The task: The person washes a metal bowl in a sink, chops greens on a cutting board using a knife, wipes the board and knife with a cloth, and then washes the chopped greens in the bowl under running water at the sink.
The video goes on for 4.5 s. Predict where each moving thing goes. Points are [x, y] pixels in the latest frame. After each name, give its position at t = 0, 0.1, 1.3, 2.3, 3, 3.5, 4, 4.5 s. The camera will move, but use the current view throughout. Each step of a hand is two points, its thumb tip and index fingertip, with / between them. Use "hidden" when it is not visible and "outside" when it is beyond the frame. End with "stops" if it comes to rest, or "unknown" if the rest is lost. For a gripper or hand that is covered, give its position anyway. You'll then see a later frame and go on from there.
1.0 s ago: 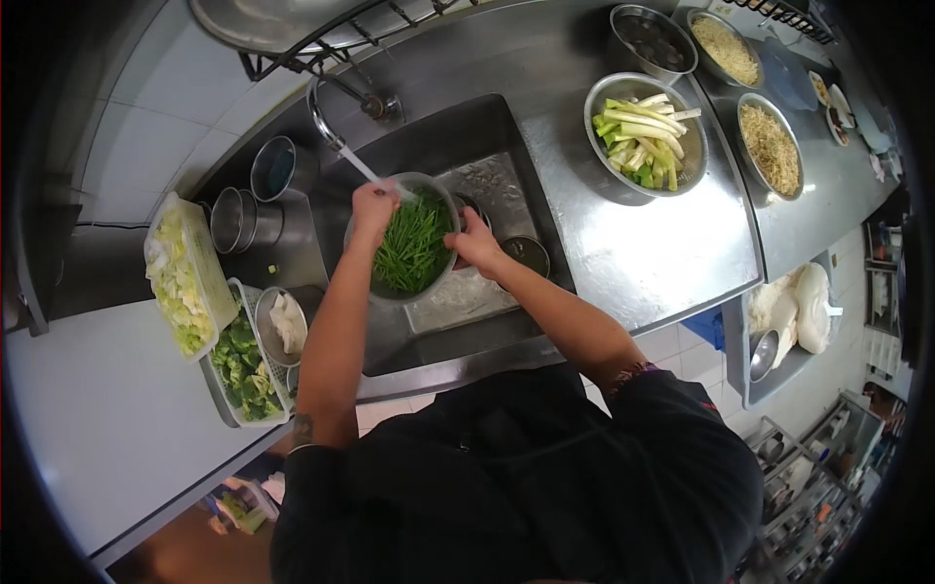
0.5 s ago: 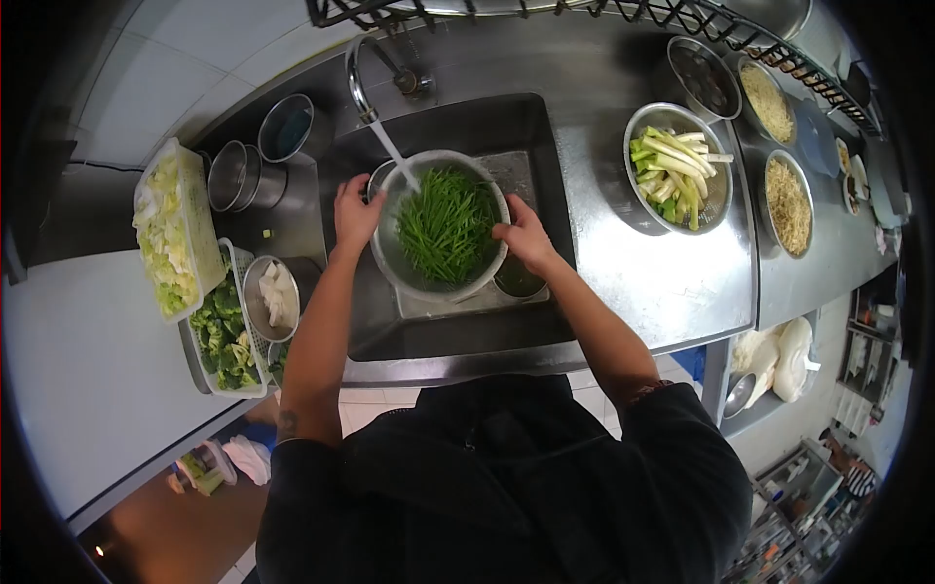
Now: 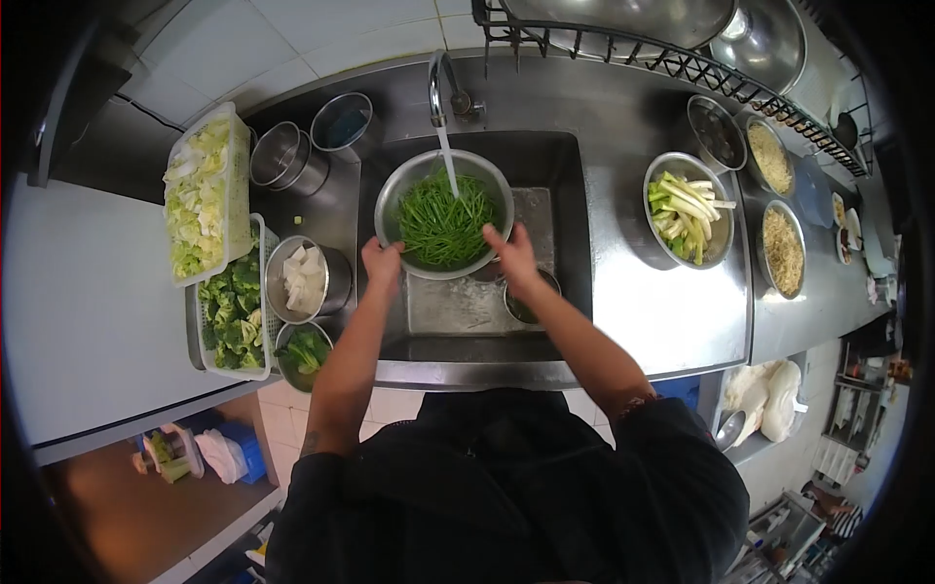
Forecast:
metal colander bowl of chopped greens: [444, 215] [446, 212] [469, 221] [456, 181] [447, 282] [459, 236] [482, 277] [497, 296]
left hand: [403, 239]/[400, 233] [412, 244]/[407, 238] [419, 249]/[417, 254] [413, 204]/[411, 208] [413, 319]/[415, 310] [431, 276]/[433, 269] [439, 282]/[440, 273] [450, 300]/[452, 289]
right hand: [484, 225]/[496, 215] [467, 244]/[481, 234] [515, 231]/[514, 210] [513, 196]/[512, 176] [490, 74]/[483, 77] [644, 432]/[646, 425] [455, 519]/[454, 519] [471, 553]/[473, 547]

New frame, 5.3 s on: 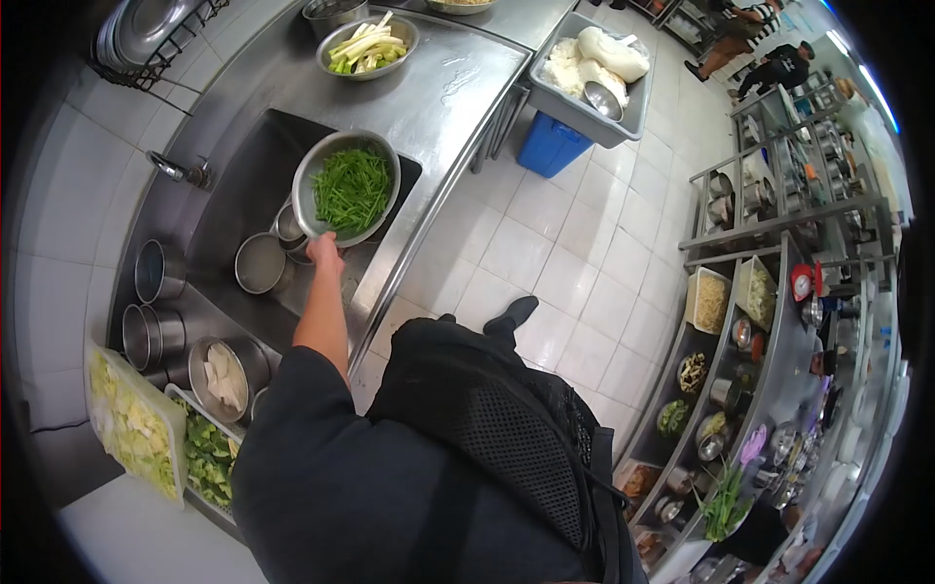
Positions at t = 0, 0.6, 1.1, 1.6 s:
metal colander bowl of chopped greens: [346, 188] [336, 157] [336, 159] [334, 179]
left hand: [333, 227]/[324, 222] [332, 204]/[325, 198] [318, 202]/[316, 200] [315, 218]/[314, 216]
right hand: [559, 436]/[558, 440] [567, 419]/[564, 422] [558, 416]/[559, 417] [555, 408]/[553, 409]

